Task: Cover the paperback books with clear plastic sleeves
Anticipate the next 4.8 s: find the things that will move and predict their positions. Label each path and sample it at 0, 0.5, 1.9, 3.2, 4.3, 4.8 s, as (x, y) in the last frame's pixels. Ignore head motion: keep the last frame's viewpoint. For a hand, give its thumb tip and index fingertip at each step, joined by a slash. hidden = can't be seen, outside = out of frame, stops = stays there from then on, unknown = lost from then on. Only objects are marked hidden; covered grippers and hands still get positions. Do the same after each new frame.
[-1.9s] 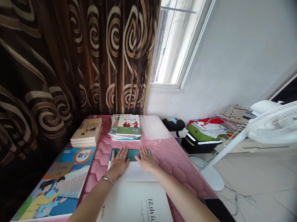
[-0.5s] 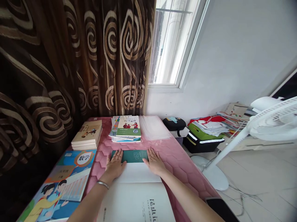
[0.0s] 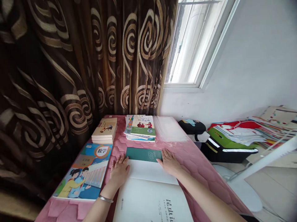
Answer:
left hand: (127, 166)/(127, 158) (126, 166)/(128, 159) (126, 166)/(128, 159) (125, 165)/(128, 161) (169, 172)/(164, 161) (168, 173)/(165, 162)
right hand: (158, 158)/(162, 150) (125, 153)/(130, 151) (125, 155)/(130, 148) (157, 166)/(154, 159) (166, 160)/(168, 158) (164, 149)/(167, 151)

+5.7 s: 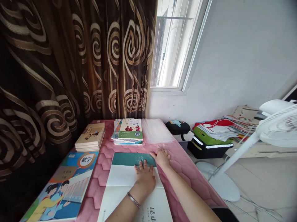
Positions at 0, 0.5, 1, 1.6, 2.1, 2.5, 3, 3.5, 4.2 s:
right hand: (152, 152)/(155, 153) (153, 162)/(157, 160) (152, 152)/(155, 153) (152, 159)/(156, 158) (153, 155)/(155, 155) (155, 163)/(152, 153) (151, 156)/(148, 151) (150, 160)/(150, 153) (129, 161)/(133, 154)

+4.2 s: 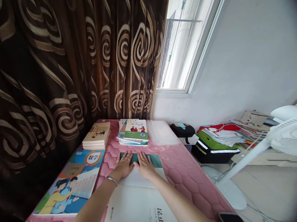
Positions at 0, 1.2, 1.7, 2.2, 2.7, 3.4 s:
teal paperback book in a clear plastic sleeve: (141, 187) (142, 188) (143, 188) (142, 187) (137, 184) (127, 185)
left hand: (134, 164)/(132, 154) (134, 164)/(133, 154) (133, 161)/(133, 154) (133, 157)/(132, 151) (120, 156)/(121, 152) (99, 177)/(98, 179)

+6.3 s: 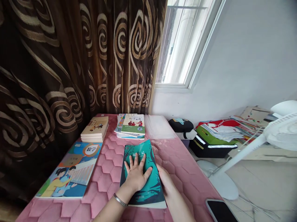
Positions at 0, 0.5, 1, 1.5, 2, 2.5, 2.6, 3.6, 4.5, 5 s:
teal paperback book in a clear plastic sleeve: (142, 174) (142, 174) (142, 175) (142, 174) (141, 174) (135, 173) stops
left hand: (151, 168)/(144, 155) (155, 174)/(148, 158) (155, 174)/(149, 159) (136, 173)/(135, 160) (123, 162)/(123, 157) unknown

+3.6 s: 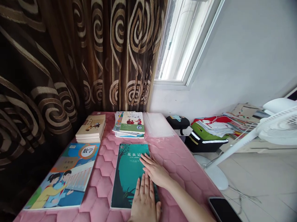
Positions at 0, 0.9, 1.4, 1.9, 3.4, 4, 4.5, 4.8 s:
left hand: (161, 199)/(153, 178) (159, 197)/(162, 187) (142, 211)/(141, 187) (141, 216)/(141, 188) (140, 188)/(142, 174) (133, 179)/(131, 165) (127, 158)/(126, 149) (126, 163)/(126, 153)
right hand: (143, 167)/(138, 158) (130, 163)/(128, 150) (129, 155)/(131, 144) (110, 171)/(108, 157) (143, 198)/(140, 181) (140, 203)/(142, 182) (141, 204)/(141, 182) (130, 176)/(129, 161)

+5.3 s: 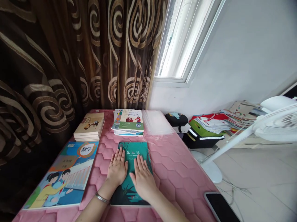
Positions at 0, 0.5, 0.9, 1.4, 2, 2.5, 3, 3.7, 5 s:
teal paperback book in a clear plastic sleeve: (133, 172) (133, 171) (134, 171) (135, 171) (135, 170) (136, 170) (136, 169) (137, 163) (139, 173)
left hand: (125, 161)/(124, 151) (130, 165)/(130, 154) (125, 179)/(128, 165) (125, 179)/(127, 165) (125, 179)/(127, 165) (125, 179)/(127, 165) (122, 178)/(126, 166) (103, 176)/(110, 165) (114, 198)/(119, 187)
right hand: (131, 172)/(134, 158) (138, 186)/(138, 170) (140, 184)/(138, 170) (148, 166)/(148, 163) (145, 162)/(148, 168) (147, 158)/(144, 163) unknown

